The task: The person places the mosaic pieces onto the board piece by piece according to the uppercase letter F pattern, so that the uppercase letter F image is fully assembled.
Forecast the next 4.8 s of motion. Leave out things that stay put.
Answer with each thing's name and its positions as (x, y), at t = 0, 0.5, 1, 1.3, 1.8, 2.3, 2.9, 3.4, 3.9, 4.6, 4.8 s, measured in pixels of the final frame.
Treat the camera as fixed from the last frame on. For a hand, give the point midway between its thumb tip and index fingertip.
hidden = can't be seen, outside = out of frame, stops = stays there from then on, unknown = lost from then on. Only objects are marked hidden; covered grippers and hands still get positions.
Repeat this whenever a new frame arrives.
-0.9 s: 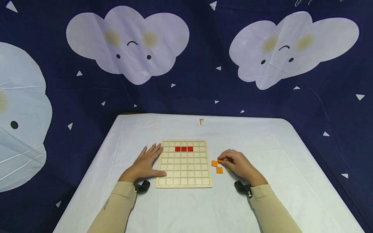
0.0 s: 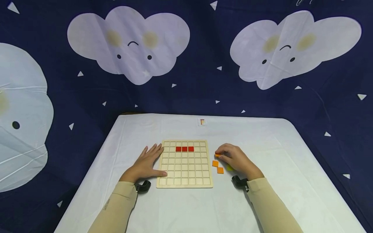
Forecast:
orange square mosaic tile: (217, 155) (211, 153) (204, 152) (200, 152) (193, 152) (188, 153) (183, 154) (180, 153) stops
right hand: (218, 156) (211, 153) (204, 152) (200, 152) (194, 153) (188, 154) (183, 154) (181, 154) (178, 155) stops

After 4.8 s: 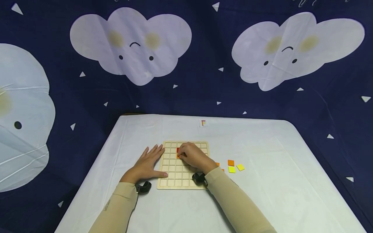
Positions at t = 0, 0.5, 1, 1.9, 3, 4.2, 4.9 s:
orange square mosaic tile: (217, 164) (217, 164) (217, 164) (217, 164) (216, 166) (216, 165) (210, 159)
right hand: (179, 157) (178, 157) (181, 157) (218, 153) (219, 169) (218, 168) (212, 161)

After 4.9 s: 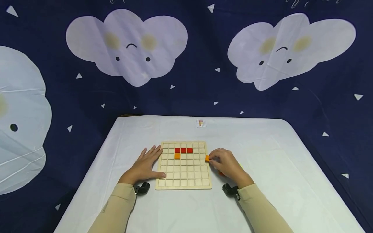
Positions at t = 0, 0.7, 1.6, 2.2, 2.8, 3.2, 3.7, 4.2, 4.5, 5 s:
orange square mosaic tile: (207, 159) (189, 155) (180, 159) (176, 161) stops
right hand: (210, 161) (192, 157) (182, 160) (178, 164) (178, 164) (182, 161) (208, 156) (217, 165) (220, 171) (222, 175)

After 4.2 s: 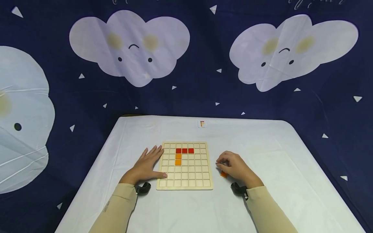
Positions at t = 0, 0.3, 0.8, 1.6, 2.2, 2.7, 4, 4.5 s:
orange square mosaic tile: (224, 174) (224, 174) (224, 173) (222, 170) (214, 167) (198, 165) (177, 168) (177, 168)
right hand: (217, 165) (221, 172) (223, 175) (223, 174) (215, 170) (199, 169) (177, 173) (176, 173)

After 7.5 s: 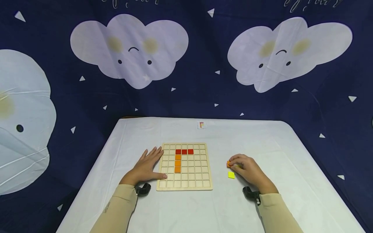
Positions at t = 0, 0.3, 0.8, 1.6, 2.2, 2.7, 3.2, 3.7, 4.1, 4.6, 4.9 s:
orange square mosaic tile: (229, 164) (224, 163) (209, 165) (182, 173) (177, 176) stops
right hand: (231, 167) (225, 167) (211, 169) (183, 176) (178, 180) (177, 180) (178, 180) (202, 166) (224, 169) (232, 178) (232, 177)

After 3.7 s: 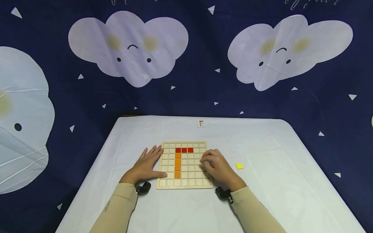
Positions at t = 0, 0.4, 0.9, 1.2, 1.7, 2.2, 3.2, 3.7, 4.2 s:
yellow square mosaic tile: (231, 173) (231, 173) (231, 173) (231, 173) (229, 173) (226, 170) (218, 162) (209, 162) (194, 163)
right hand: (202, 165) (224, 168) (232, 176) (231, 175) (229, 174) (227, 172) (219, 165) (211, 165) (196, 165)

